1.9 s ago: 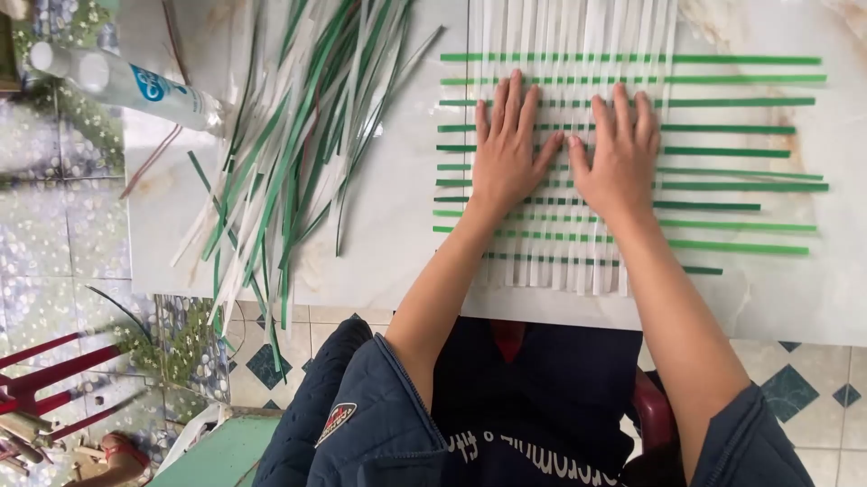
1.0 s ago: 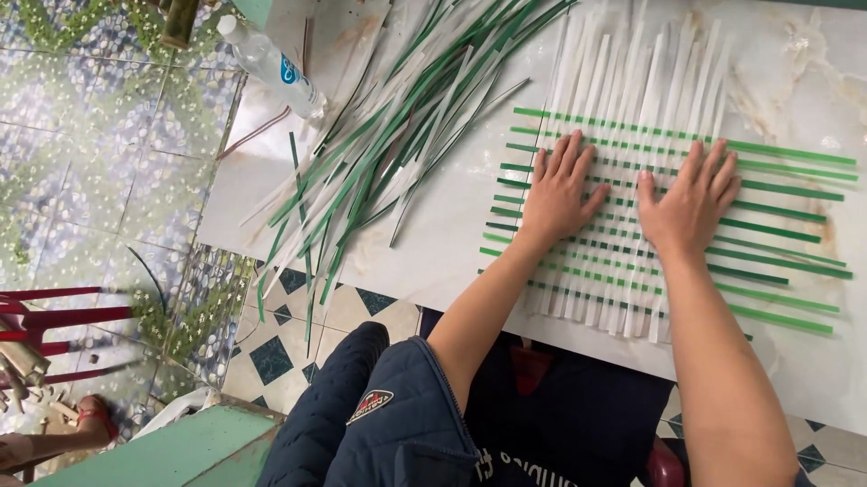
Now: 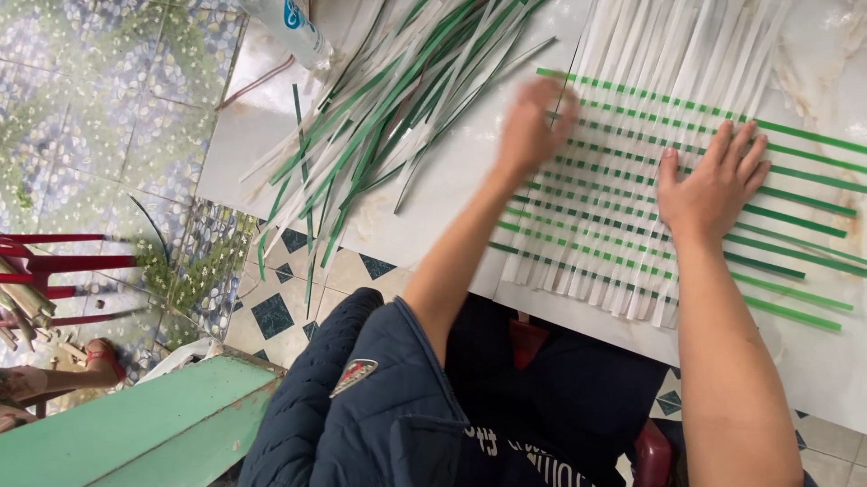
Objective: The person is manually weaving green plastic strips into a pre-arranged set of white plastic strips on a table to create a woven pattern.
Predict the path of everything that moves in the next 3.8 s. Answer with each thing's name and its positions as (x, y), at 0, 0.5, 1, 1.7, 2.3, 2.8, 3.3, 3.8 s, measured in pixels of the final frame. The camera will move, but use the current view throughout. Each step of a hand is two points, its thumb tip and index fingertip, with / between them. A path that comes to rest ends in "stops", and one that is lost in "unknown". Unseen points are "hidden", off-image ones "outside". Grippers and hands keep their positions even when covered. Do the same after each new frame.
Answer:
white plastic strip: hidden hidden hidden hidden (626, 225) (636, 226) (684, 255) (764, 253)
left hand: (573, 105)/(575, 95) (408, 46)/(414, 55) (408, 67)/(410, 74) (442, 55)/(441, 60) (699, 55)/(662, 118) (638, 106)/(658, 152) (769, 171)/(783, 202) (729, 339)/(719, 323)
right hand: (673, 149)/(730, 123) (671, 149)/(730, 122) (673, 150)/(732, 123) (673, 149)/(731, 123) (724, 134)/(752, 122) (616, 326)/(605, 362) (632, 363)/(613, 366) (659, 345)/(649, 339)

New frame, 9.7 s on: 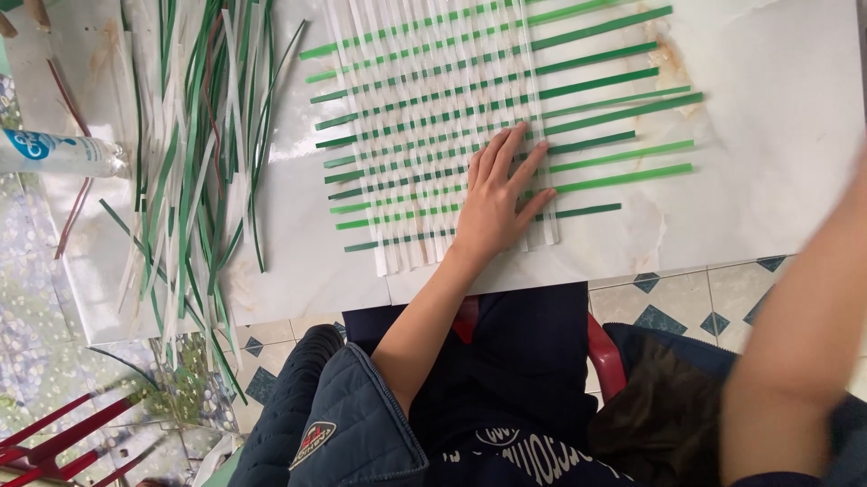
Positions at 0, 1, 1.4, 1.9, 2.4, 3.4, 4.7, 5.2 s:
white plastic strip: hidden (591, 121) (581, 130) (551, 110) (482, 120) (706, 276) (652, 299) (637, 275)
left hand: (554, 187)/(546, 144) (545, 187)/(543, 153) (551, 193)/(540, 153) (551, 194)/(539, 154) (506, 132)/(518, 103) (520, 176)/(532, 160) (499, 198)/(517, 175) (500, 195)/(518, 169)
right hand: (860, 61)/(861, 45) (578, 243)/(580, 245) (578, 264)/(580, 251) (577, 254)/(577, 247) (573, 288)/(570, 284) (728, 296)/(718, 295) (669, 312)/(661, 312) (649, 288)/(636, 286)

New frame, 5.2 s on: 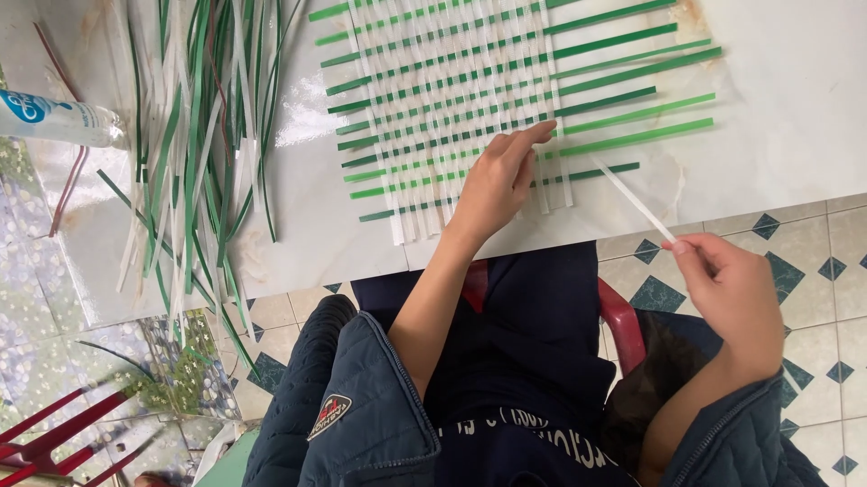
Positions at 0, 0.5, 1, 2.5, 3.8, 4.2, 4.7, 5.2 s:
white plastic strip: (667, 235) (692, 250) (658, 246) (649, 236) (635, 218) (638, 222) (623, 220) (623, 208)
left hand: (530, 157)/(551, 127) (530, 165)/(552, 138) (541, 172)/(578, 146) (566, 171)/(589, 146) (564, 129)/(587, 116) (568, 131)/(586, 119) (576, 135)/(587, 127) (577, 139)/(590, 126)
right hand: (680, 247)/(665, 247) (708, 264)/(693, 269) (663, 245)/(647, 240) (639, 239)/(642, 220) (640, 232)/(637, 216) (646, 235)/(641, 223) (631, 237)/(627, 225) (629, 227)/(625, 221)

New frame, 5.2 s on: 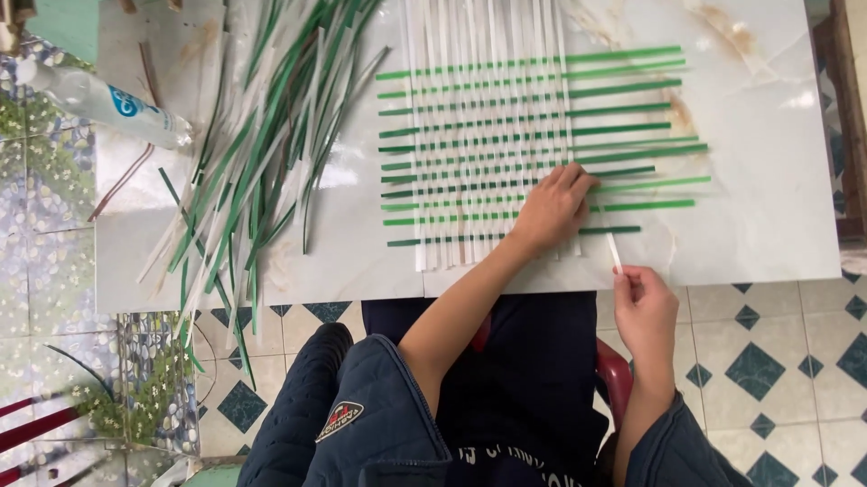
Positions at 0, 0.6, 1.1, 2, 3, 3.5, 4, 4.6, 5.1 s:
white plastic strip: (616, 260) (616, 256) (611, 248) (616, 245) (614, 241) (610, 229) (614, 235) (611, 227) (608, 221)
left hand: (580, 198)/(592, 188) (576, 199)/(592, 182) (577, 196)/(591, 177) (578, 163)/(590, 154) (590, 162)/(588, 156) (578, 164)/(590, 144) (551, 139)/(575, 135) (555, 137)/(580, 125) (559, 134)/(578, 124)
right hand: (620, 277)/(618, 272) (620, 268)/(616, 266) (617, 261)/(613, 258) (627, 266)/(623, 253) (620, 263)/(613, 258) (616, 250)/(608, 246) (623, 259)/(614, 261) (621, 254)/(613, 254) (620, 252)/(609, 253)

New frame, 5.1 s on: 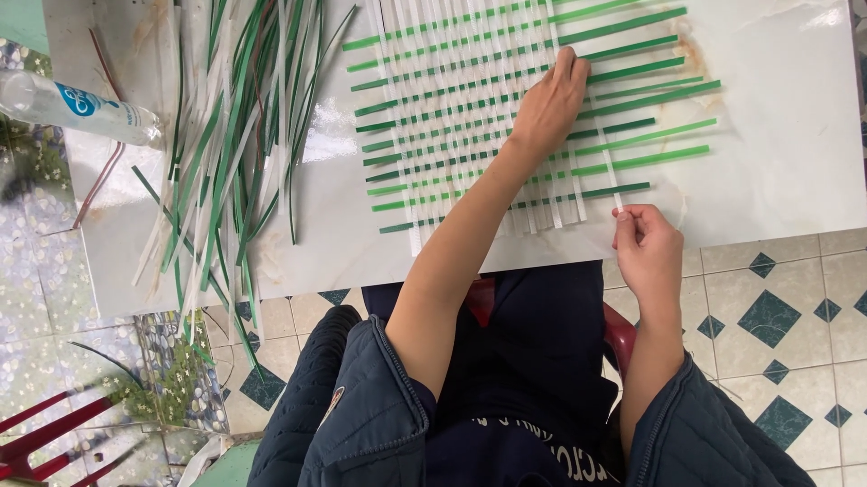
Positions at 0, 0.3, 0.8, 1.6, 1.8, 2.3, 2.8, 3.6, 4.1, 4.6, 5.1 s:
white plastic strip: (612, 183) (612, 177) (612, 181) (611, 169) (609, 160) (607, 158) (608, 169) (607, 145) (604, 143) (603, 135) (597, 131)
left hand: (556, 88)/(576, 75) (579, 83)/(579, 78) (585, 81)/(581, 77) (594, 81)/(583, 67) (598, 80)/(583, 68) (588, 77)/(579, 64) (568, 56)/(578, 47) (545, 65)/(575, 35) (549, 53)/(575, 32) (559, 42)/(578, 30) (547, 61)/(581, 34)
right hand: (626, 216)/(614, 217) (625, 214)/(613, 215) (626, 225)/(611, 232) (623, 214)/(611, 224) (624, 216)/(611, 222) (622, 205)/(607, 214) (627, 225)/(615, 232) (629, 225)/(616, 232) (630, 224)/(616, 232) (628, 221)/(615, 229) (604, 224)/(593, 229)

